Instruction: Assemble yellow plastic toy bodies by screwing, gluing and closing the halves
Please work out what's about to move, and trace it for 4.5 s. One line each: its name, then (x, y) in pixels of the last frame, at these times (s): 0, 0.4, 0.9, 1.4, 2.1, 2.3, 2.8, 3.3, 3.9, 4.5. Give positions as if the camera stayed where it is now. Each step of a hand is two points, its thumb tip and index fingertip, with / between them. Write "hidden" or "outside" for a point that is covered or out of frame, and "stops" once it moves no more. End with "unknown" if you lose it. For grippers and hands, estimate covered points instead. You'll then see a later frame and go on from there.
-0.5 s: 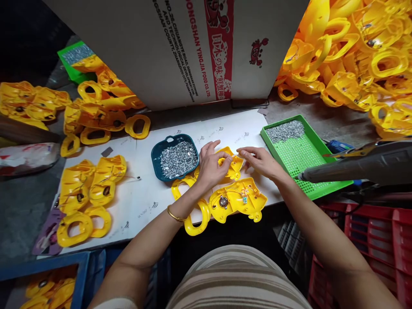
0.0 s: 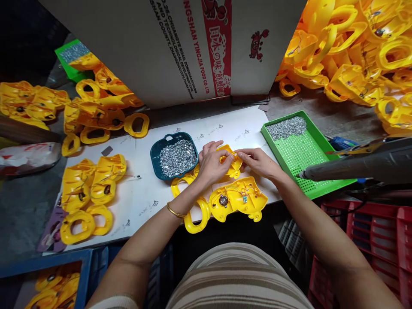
yellow toy body half: (227, 200) (227, 200) (227, 200) (227, 200) (230, 204) (229, 204) (229, 207) (227, 207) stops
left hand: (231, 156)/(231, 161) (231, 156)/(232, 160) (233, 155)/(232, 151) (238, 152)/(239, 148) (250, 189)/(253, 186) (252, 193)/(252, 190) (251, 205)/(251, 201) (255, 195)/(250, 190) (255, 198)/(252, 196) (252, 193)/(251, 187)
right hand: (235, 154)/(233, 162) (229, 153)/(233, 161) (231, 153)/(232, 158) (232, 149)/(235, 153) (271, 186)/(265, 179) (264, 200)/(258, 190) (260, 195)/(252, 189) (260, 195)/(252, 189) (259, 194)/(251, 189) (257, 192)/(248, 192)

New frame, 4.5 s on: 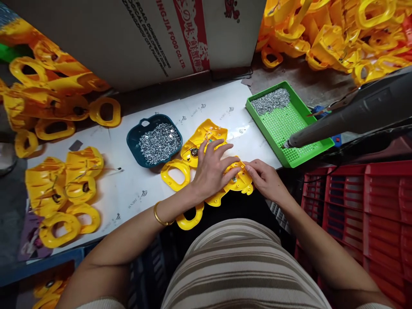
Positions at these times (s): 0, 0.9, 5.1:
yellow toy body half: (50, 198) (50, 198) (54, 209)
left hand: (240, 169)/(239, 163) (236, 172)/(236, 158) (70, 213)/(65, 202)
right hand: (245, 167)/(237, 169) (249, 169)/(245, 175) unknown

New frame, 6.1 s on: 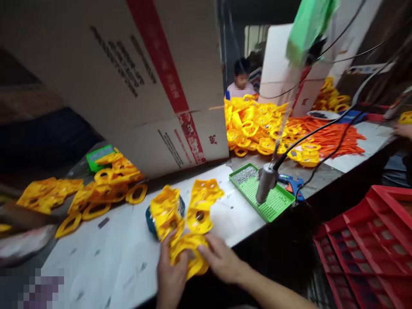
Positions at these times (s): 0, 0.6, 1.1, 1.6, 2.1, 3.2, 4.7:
yellow toy body half: (171, 227) (196, 218) stops
yellow toy body half: (200, 217) (229, 221) (227, 218) stops
small round speaker: (200, 216) (228, 221) (226, 218) (226, 218) hidden (225, 211) (224, 217)
left hand: (184, 245)/(177, 231) (196, 239)/(194, 222) (222, 228)/(217, 219) (221, 229)/(221, 216) (227, 229)/(228, 216) (222, 210)/(224, 215) (222, 221)/(219, 208)
right hand: (199, 246)/(192, 245) (241, 236)/(240, 237) (231, 218)/(229, 216) (238, 219)/(232, 218) (231, 220)/(228, 220) (224, 217)/(226, 210) (226, 218)/(226, 215)

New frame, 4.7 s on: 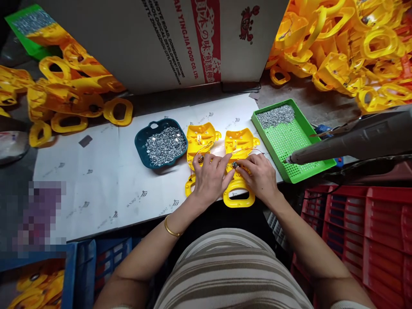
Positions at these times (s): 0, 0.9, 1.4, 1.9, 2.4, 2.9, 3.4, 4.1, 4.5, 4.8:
small round speaker: (235, 165) (233, 167) (235, 168) hidden hidden hidden hidden hidden (232, 173) (232, 173)
left hand: (233, 170)/(231, 155) (229, 168)/(231, 158) (231, 169)/(229, 163) (234, 168)/(229, 164) (231, 169)/(229, 164) (230, 169)/(227, 165) (232, 170)/(227, 166) (234, 169)/(227, 165) (229, 169)/(223, 165) (229, 171)/(225, 167)
right hand: (238, 167)/(237, 163) (235, 171)/(233, 165) (235, 169)/(235, 167) (237, 171)/(236, 167) (237, 171)/(235, 167) (238, 171)/(235, 167) (238, 170)/(234, 166) (239, 171)/(236, 168) (268, 172)/(269, 159) (258, 167)/(254, 164)

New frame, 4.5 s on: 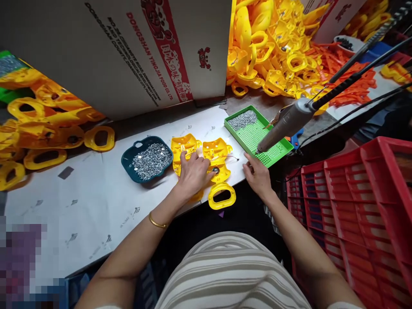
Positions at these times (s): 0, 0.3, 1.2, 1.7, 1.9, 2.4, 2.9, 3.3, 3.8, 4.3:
yellow toy body half: (183, 163) (183, 163) (183, 163) (183, 163) (183, 163) (183, 163) (192, 173) (195, 174) (194, 171) (197, 177)
yellow toy body half: (218, 171) (219, 171) (219, 172) (221, 172) (220, 172) (220, 173) (229, 170) stops
left hand: (214, 170)/(208, 168) (214, 171)/(210, 169) (221, 195)/(214, 191) (220, 194)/(214, 193) (220, 194)/(214, 193) (216, 196)/(210, 190) (196, 206)/(191, 198) (193, 177)/(183, 166) (183, 172)/(185, 168) (195, 168)/(193, 169)
right hand: (246, 165)/(244, 155) (238, 163)/(235, 162) (223, 180)/(222, 180) (227, 182)/(224, 182) (223, 181)/(225, 183) (230, 190)/(223, 181) (207, 178)/(203, 175) (201, 165)/(194, 159) (195, 163)/(194, 163) (187, 167)/(182, 168)

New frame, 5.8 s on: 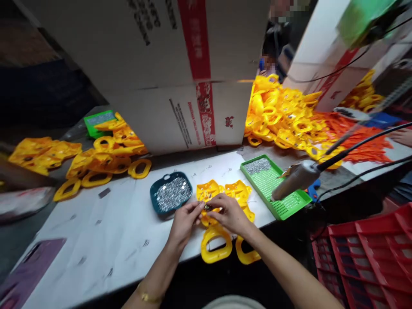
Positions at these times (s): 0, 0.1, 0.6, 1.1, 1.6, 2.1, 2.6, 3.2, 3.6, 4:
left hand: (209, 203)/(208, 205) (209, 204)/(208, 206) (209, 205)/(209, 206) (207, 206)/(207, 204) (208, 217)/(201, 197) (206, 219)/(202, 199) (208, 216)/(204, 202) (209, 216)/(201, 201) (203, 221)/(194, 208) (210, 213)/(201, 203)
right hand: (209, 212)/(204, 205) (211, 210)/(206, 205) (213, 212)/(210, 208) (212, 210)/(211, 208) (212, 214)/(212, 210) (213, 214)/(212, 213) (215, 216)/(215, 216) (214, 216)/(212, 216) (204, 229)/(203, 218) (211, 225)/(206, 221)

